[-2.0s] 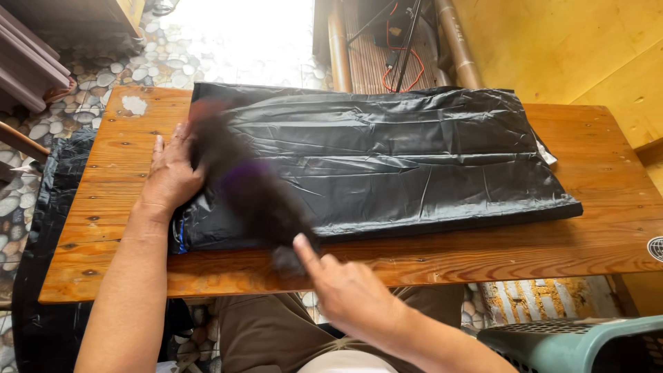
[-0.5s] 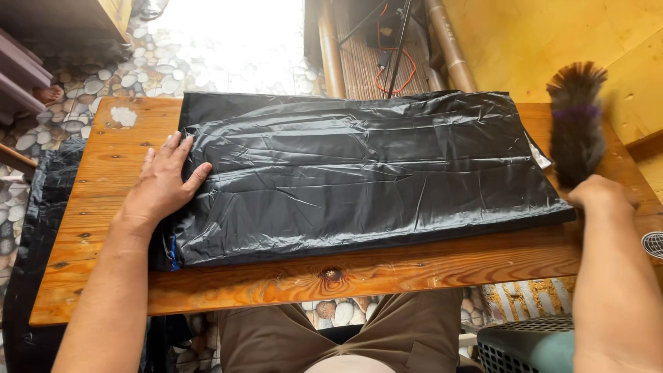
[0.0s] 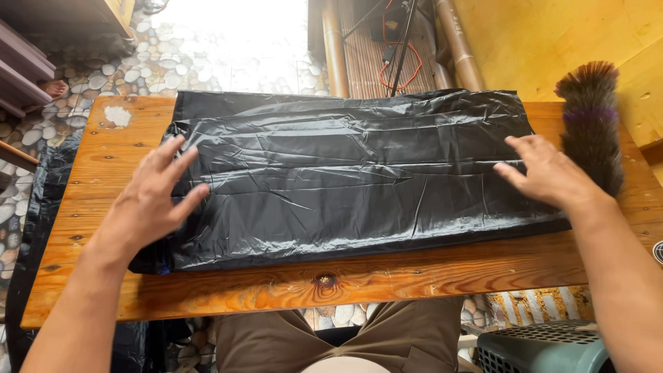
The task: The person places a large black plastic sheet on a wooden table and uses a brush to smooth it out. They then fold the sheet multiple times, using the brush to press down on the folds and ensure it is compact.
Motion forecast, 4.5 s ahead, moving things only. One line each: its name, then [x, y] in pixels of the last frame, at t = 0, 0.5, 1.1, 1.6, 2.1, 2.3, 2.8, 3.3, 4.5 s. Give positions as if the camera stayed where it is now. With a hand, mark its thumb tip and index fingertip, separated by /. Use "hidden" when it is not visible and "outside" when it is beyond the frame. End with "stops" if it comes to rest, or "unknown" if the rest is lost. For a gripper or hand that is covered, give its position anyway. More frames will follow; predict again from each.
black plastic sheet with blue strip: [352, 178] [352, 178] [342, 175] [344, 183] [345, 181] [347, 176] [343, 160] [350, 153] [346, 156]
left hand: [202, 191]/[193, 145] [179, 276]/[186, 230] [174, 265]/[196, 227] [125, 251]/[138, 197] [173, 239]/[186, 216] [179, 225]/[181, 205] [171, 174]/[137, 202] [180, 160]/[171, 172] [248, 147]/[225, 123]
right hand: [497, 172]/[507, 140] [459, 253]/[423, 209] [446, 231]/[403, 203] [479, 216]/[419, 196] [465, 206]/[431, 194] [457, 195]/[438, 187] [513, 159]/[526, 152] [544, 125]/[554, 119] [439, 139]/[447, 119]

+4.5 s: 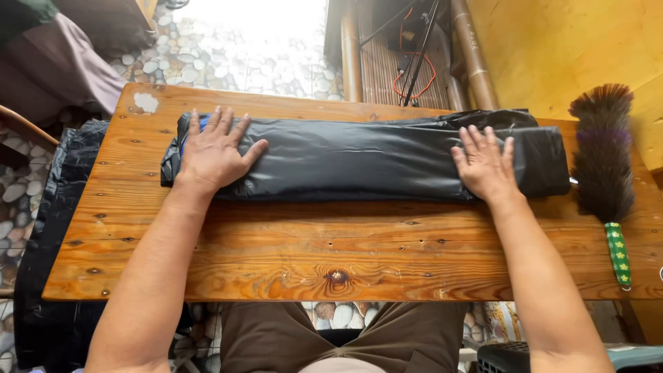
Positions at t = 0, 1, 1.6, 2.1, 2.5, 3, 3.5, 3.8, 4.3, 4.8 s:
feather duster with green handle: [605, 171] [527, 150] [520, 191] [429, 175] [610, 170] [611, 169] [611, 181] stops
left hand: [270, 143]/[248, 119] [233, 137]/[214, 117] [226, 135]/[220, 118] [230, 137]/[221, 120] [232, 137]/[222, 119] [231, 137]/[221, 119] [284, 146]/[271, 120] [274, 153]/[263, 126] [260, 137]/[242, 107] [234, 135]/[214, 113]
right hand: [453, 148]/[462, 130] [519, 189]/[518, 192] [496, 232]/[508, 217] [450, 230]/[450, 208] [598, 219]/[611, 215] [611, 213]/[632, 210] [337, 174]/[338, 145] [433, 160]/[443, 139] [490, 165]/[493, 129] [407, 158]/[408, 111]

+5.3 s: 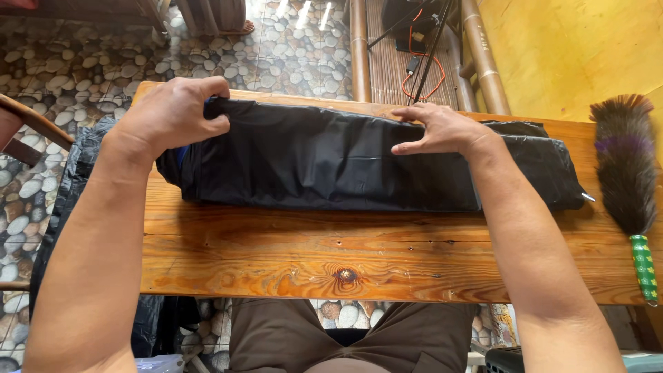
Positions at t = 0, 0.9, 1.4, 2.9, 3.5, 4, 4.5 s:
black plastic sheet with blue strip: [371, 159] [374, 195] [378, 176] [383, 177] stops
feather duster with green handle: [628, 183] [628, 183] [628, 183] [348, 186] [403, 191] [543, 196] [362, 172]
left hand: [226, 120]/[223, 104] [194, 258]/[207, 216] [213, 240]/[225, 209] [235, 148]/[226, 134] [232, 146]/[227, 135] [224, 147]/[227, 136] [229, 143]/[226, 134]
right hand: [396, 153]/[393, 115] [525, 232]/[493, 209] [514, 234]/[487, 201] [368, 264]/[363, 224] [410, 264]/[404, 232] [516, 251]/[524, 231] [411, 242]/[401, 215]

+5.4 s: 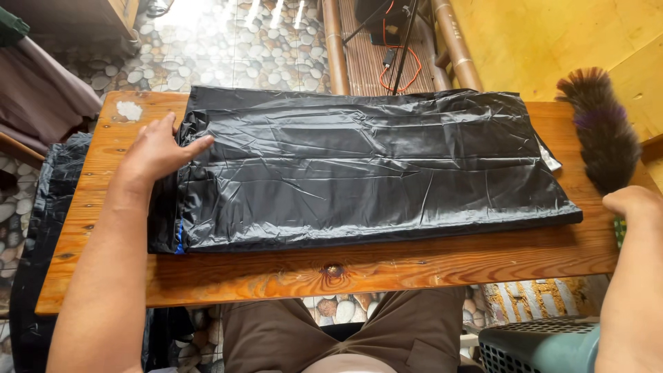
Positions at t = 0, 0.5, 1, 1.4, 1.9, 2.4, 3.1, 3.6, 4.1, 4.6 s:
black plastic sheet with blue strip: [363, 170] [357, 168] [351, 174] [347, 175] [348, 93] [361, 170] stops
feather duster with green handle: [607, 148] [592, 135] [592, 135] [592, 135] [592, 135] [592, 135] [592, 135] [608, 145] [252, 174] [304, 183]
left hand: [211, 141]/[170, 116] [212, 130]/[196, 126] [191, 136]/[192, 132] [183, 133]/[185, 127] [132, 99]/[126, 103] [164, 182]/[185, 161] [256, 154]/[242, 125] [198, 144]/[181, 123] [196, 144]/[178, 126] [181, 121]/[171, 113]
right hand: [614, 202]/[621, 212] [523, 125]/[541, 125] [506, 133]/[503, 137] [512, 144]/[508, 133] [578, 94]/[581, 79] [581, 145]/[566, 133] [480, 148]/[496, 131] [594, 203]/[610, 205] [320, 252]/[310, 212] [372, 235]/[367, 201]

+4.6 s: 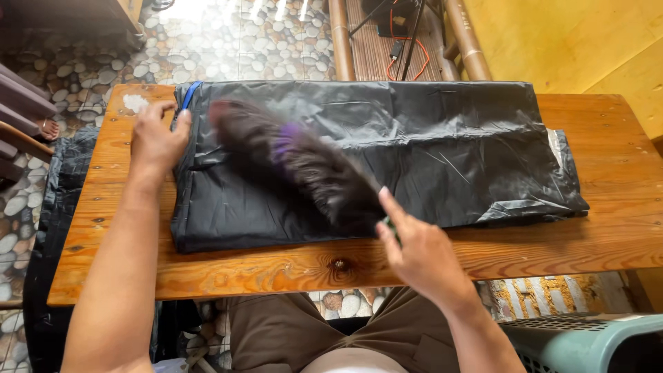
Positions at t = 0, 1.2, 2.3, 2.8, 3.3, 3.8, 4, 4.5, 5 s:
black plastic sheet with blue strip: [373, 161] [373, 161] [373, 161] [373, 161] [367, 162] [369, 163] [371, 168] [367, 140] [369, 150]
feather duster with green handle: [316, 174] [332, 132] [569, 126] [615, 129] [626, 102] stops
left hand: [187, 113]/[177, 104] [246, 117]/[232, 94] [224, 97]/[211, 87] [210, 108]/[166, 99] [219, 130]/[191, 147] [213, 119]/[207, 115] [203, 131]/[201, 136] [189, 111]/[186, 94] [150, 148]/[162, 149]
right hand: [380, 228]/[376, 194] [364, 220]/[362, 187] [550, 182]/[545, 183] [623, 197]/[630, 193] [539, 126]/[549, 131] [534, 132]/[536, 129] [539, 140]/[542, 138] [551, 124]/[552, 108] [614, 139]/[606, 131]

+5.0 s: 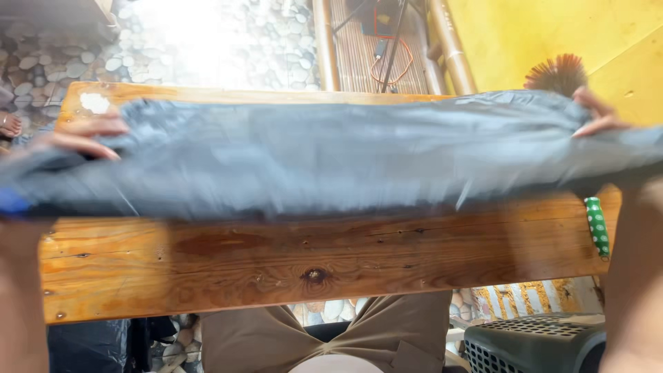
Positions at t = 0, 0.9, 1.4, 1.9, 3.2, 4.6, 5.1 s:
black plastic sheet with blue strip: [337, 159] [346, 187] [335, 174] [339, 151] [328, 155] [324, 166] [322, 160]
left hand: [102, 154]/[116, 155] [153, 226]/[177, 202] [143, 222]/[154, 196] [153, 162]/[144, 181] [264, 144]/[247, 115] [173, 133]/[170, 116] [180, 127]/[180, 115]
right hand: [586, 144]/[578, 136] [433, 263]/[399, 217] [445, 215]/[413, 202] [465, 127]/[482, 113] [425, 143]/[436, 120] [481, 115]/[491, 123] [484, 118]/[494, 120]

